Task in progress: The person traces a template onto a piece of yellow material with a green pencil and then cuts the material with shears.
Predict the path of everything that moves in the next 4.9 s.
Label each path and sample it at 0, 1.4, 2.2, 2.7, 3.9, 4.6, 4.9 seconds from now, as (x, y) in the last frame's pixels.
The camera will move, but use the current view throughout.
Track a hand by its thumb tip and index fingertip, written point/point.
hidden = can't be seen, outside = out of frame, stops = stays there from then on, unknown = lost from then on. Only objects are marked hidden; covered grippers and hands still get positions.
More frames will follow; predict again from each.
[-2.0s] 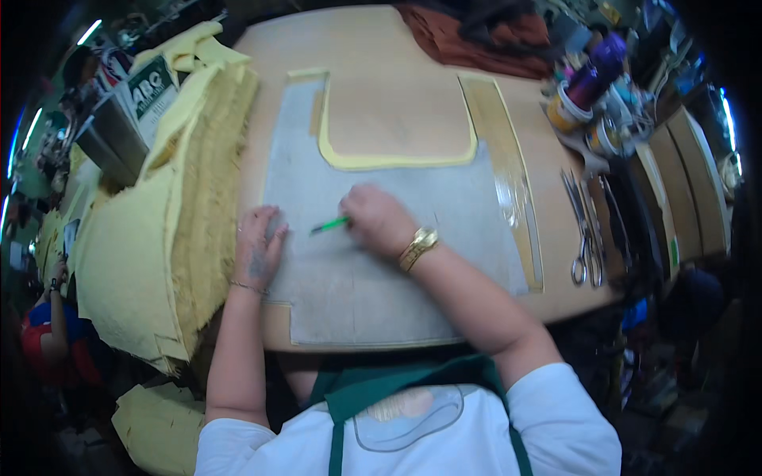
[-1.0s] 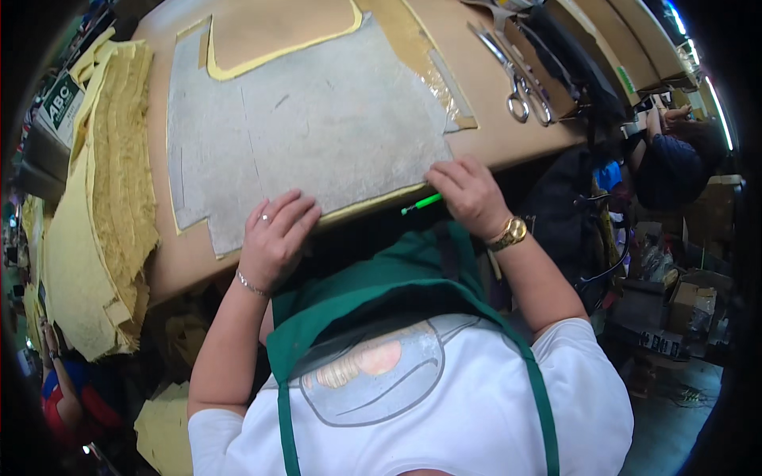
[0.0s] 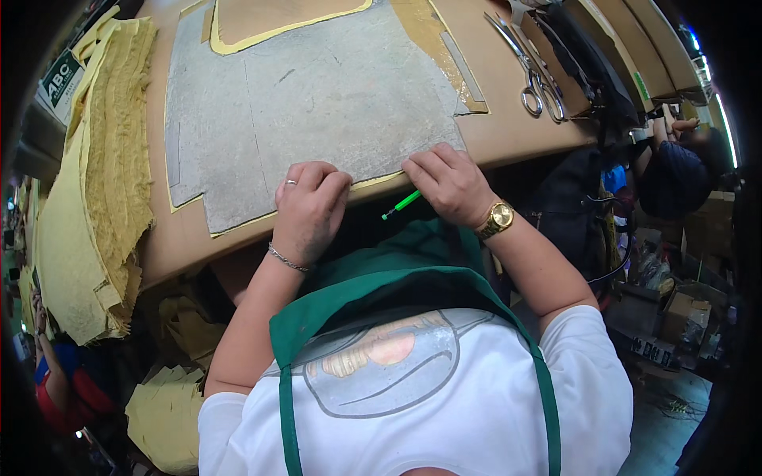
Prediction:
green pencil: (407, 201) (368, 156) (301, 175) (265, 204) (216, 164) (223, 163) (231, 166)
gray U-shaped template: (312, 101) (285, 109) stops
left hand: (340, 191)/(345, 182) (228, 230)/(196, 154) (232, 225)/(200, 155) (237, 219)/(204, 150) (187, 193)/(168, 135) stops
right hand: (422, 182)/(413, 165) (345, 179)/(348, 172) (276, 200)/(282, 191) (244, 223)/(250, 216) (199, 186)/(209, 181) (203, 189)/(211, 187) (212, 183)/(222, 181)

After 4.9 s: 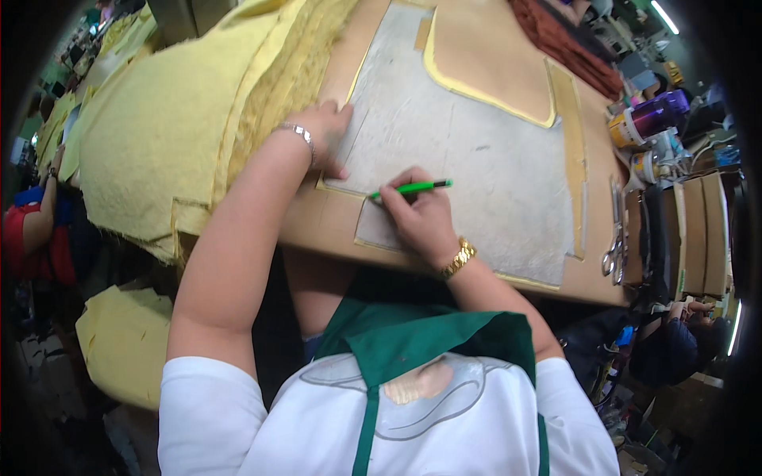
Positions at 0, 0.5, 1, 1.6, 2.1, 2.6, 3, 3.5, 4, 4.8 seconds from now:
green pencil: (411, 188) (558, 189) (348, 114) (343, 94) (391, 4) (326, 131) (361, 75) outside (554, 155) (538, 180)
left hand: (332, 173)/(346, 107) (445, 130)/(449, 99) (453, 127)/(437, 87) (451, 116)/(432, 86) (461, 130)/(432, 92) (461, 126)/(432, 85) (463, 122)/(438, 94) unknown
right hand: (384, 189)/(391, 193) (552, 180)/(549, 181) (336, 137)/(345, 130) (337, 120)/(344, 113) (381, 11)/(386, 10) (317, 158)/(327, 150) (352, 97)/(357, 93) outside (543, 145)/(542, 148) (523, 166)/(524, 174)

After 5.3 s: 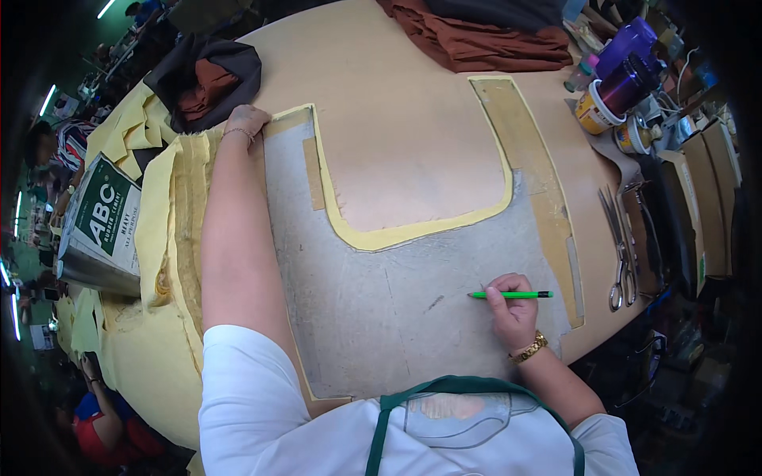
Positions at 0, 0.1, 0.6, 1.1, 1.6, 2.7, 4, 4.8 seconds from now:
green pencil: (510, 295) (512, 295) (513, 294) (512, 292) (297, 80) (345, 78) (348, 88) (355, 258)
left hand: (271, 115)/(264, 118) (270, 118)/(265, 120) (269, 116)/(265, 118) (299, 144)/(298, 129) (308, 148)/(309, 125) (305, 149)/(308, 124) (301, 143)/(305, 123) (303, 139)/(306, 119)
right hand: (490, 292)/(497, 292) (491, 291)/(498, 291) (491, 290)/(500, 291) (490, 290)/(499, 290) (279, 92)/(290, 90) (326, 88)/(334, 87) (326, 99)/(331, 98) (353, 253)/(345, 245)

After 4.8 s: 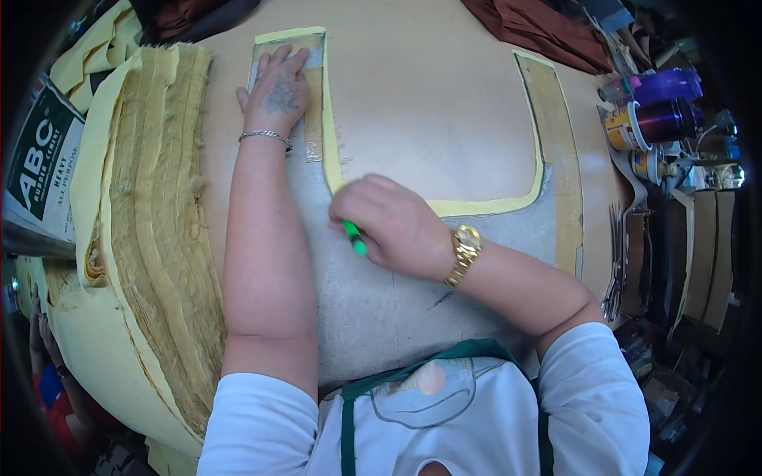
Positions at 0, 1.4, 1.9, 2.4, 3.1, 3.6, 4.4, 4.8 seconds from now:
green pencil: (354, 236) (535, 28) (364, 24) (313, 108) (555, 140) (541, 44) (529, 38) (538, 33)
left hand: (297, 71)/(305, 49) (286, 75)/(290, 56) (296, 75)/(300, 54) (294, 76)/(299, 54) (288, 71)/(291, 53) (283, 74)/(286, 56) (528, 101)/(524, 76) (526, 100)/(522, 76)
right hand: (350, 227)/(343, 217) (516, 31)/(520, 31) (335, 32)/(342, 30) (310, 127)/(312, 113) (543, 159)/(547, 157) (528, 40)/(528, 40) (517, 34)/(519, 40) (523, 34)/(531, 37)

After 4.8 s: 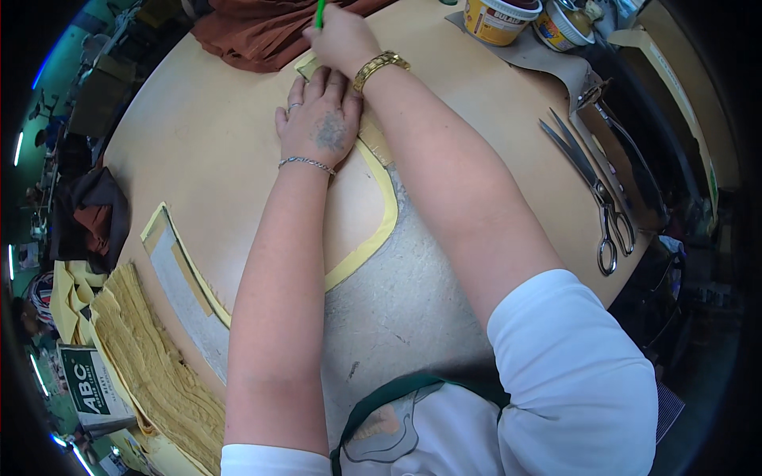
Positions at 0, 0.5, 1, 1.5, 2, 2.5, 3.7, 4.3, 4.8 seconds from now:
green pencil: (320, 14) (385, 18) (388, 14) (509, 151) (526, 178) (495, 122) (582, 283) (573, 224) (570, 240)
gray U-shaped template: (355, 371) (355, 371) (355, 371) (355, 371) (355, 371) (355, 371) (355, 371) (388, 362) (412, 365)
left hand: (354, 97)/(339, 73) (389, 112)/(341, 68) (389, 111)/(341, 66) (376, 111)/(325, 72) (520, 271)/(494, 201) (518, 268)/(498, 200) (337, 328)/(299, 313) (257, 395)/(254, 387) (267, 396)/(246, 397)
right hand: (306, 33)/(322, 24) (367, 25)/(378, 21) (371, 26)/(380, 23) (487, 166)/(494, 161) (512, 196)/(516, 186) (484, 142)/(486, 135) (583, 294)/(578, 287) (543, 252)/(558, 237) (555, 263)/(570, 252)

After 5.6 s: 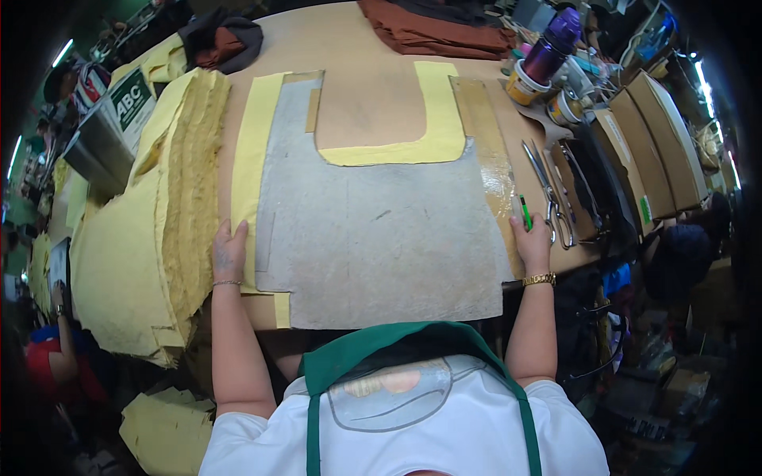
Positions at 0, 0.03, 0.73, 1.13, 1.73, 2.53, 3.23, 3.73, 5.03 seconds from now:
green pencil: (526, 214) (524, 213) (526, 210) (530, 204) (546, 182) (542, 193) (535, 198) stops
gray U-shaped template: (381, 232) (379, 231) (385, 231) (381, 224) (423, 174) (421, 187) (398, 218) stops
yellow U-shaped fabric sheet: (387, 154) (384, 154) (375, 153) (241, 206) (97, 380) (138, 436) stops
yellow U-shaped fabric sheet: (119, 256) (119, 256) (119, 256) (119, 256) (119, 256) (119, 256) (119, 256) (101, 263) (96, 260)
left hand: (241, 223)/(238, 225) (240, 224)/(239, 224) (214, 215)/(232, 202) (201, 183)/(210, 170) (76, 434)/(74, 432) outside (166, 174)/(157, 180) (159, 202)/(155, 208) (147, 213)/(141, 228)
right hand: (509, 218)/(524, 222) (509, 216)/(524, 219) (508, 215)/(527, 226) (514, 211)/(525, 215) (529, 189)/(544, 187) (524, 197)/(536, 189) (517, 203)/(534, 209) stops

